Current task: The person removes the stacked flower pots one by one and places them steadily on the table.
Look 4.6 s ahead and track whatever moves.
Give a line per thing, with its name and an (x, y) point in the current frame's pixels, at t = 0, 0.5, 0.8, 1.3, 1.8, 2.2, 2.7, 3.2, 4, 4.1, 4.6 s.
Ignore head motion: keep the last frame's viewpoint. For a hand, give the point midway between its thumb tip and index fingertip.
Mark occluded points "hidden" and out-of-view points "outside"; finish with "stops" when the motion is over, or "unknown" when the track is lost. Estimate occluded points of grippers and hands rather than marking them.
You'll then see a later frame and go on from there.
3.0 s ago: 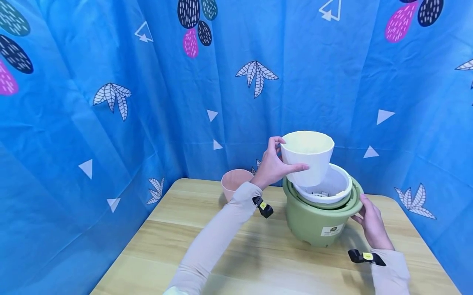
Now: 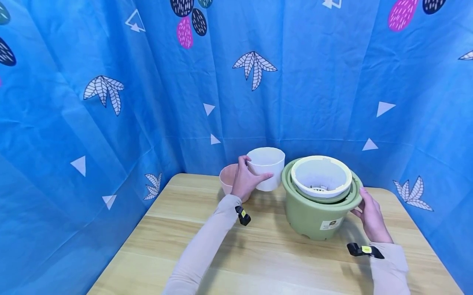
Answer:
small plain white flower pot: (266, 168) (266, 169) (265, 173) (265, 180) (266, 183) (265, 183) (266, 184) (262, 181) stops
left hand: (258, 165) (259, 171) (259, 176) (260, 184) (259, 187) (259, 188) (259, 187) (259, 171) (288, 170) (291, 172) unknown

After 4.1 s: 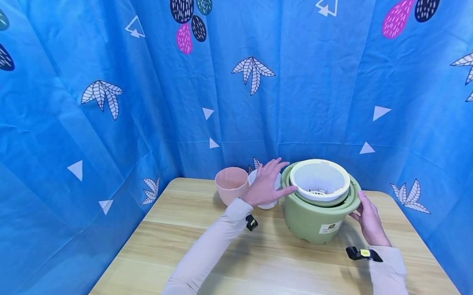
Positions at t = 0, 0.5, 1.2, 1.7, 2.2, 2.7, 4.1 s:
white rimmed flower pot with slotted base: (320, 184) (320, 184) (319, 185) (319, 184) (320, 183) (320, 183) (318, 170)

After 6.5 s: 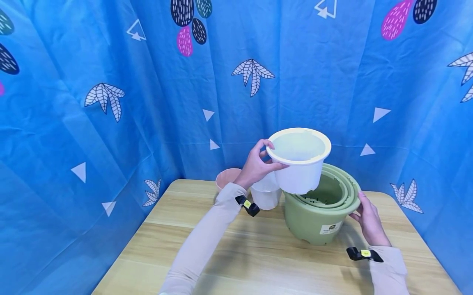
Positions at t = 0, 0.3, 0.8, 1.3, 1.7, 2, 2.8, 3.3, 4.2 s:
white rimmed flower pot with slotted base: (299, 161) (294, 161) (286, 162) (275, 162) (266, 164) (258, 167) (243, 181) (237, 185) (224, 195)
left hand: (276, 156) (273, 157) (265, 158) (255, 159) (247, 161) (237, 165) (223, 182) (216, 186) (203, 198)

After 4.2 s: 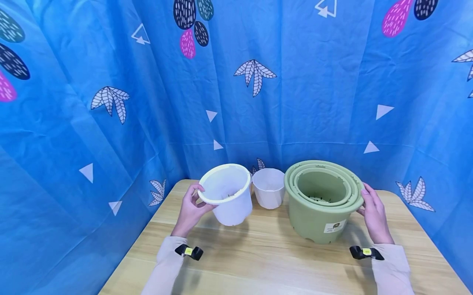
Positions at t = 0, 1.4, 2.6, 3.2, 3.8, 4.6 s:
white rimmed flower pot with slotted base: (228, 194) (222, 210) stops
left hand: (207, 198) (205, 214) (204, 218) (204, 216) (200, 214) (208, 191)

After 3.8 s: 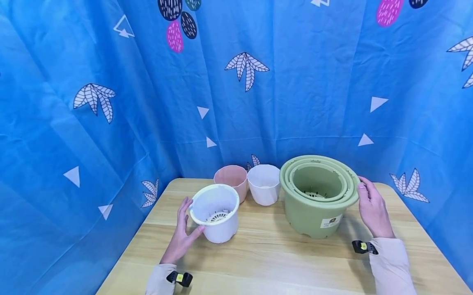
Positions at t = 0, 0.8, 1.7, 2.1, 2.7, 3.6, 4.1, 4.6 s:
left hand: (194, 214) (201, 191) (246, 166) (267, 169) (285, 179) (298, 192) (303, 197) (303, 198)

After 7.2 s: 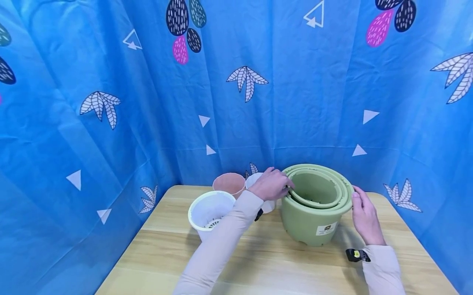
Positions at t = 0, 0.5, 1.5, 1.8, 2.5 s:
left hand: (289, 190) (290, 184) (293, 173) (296, 181) (293, 189)

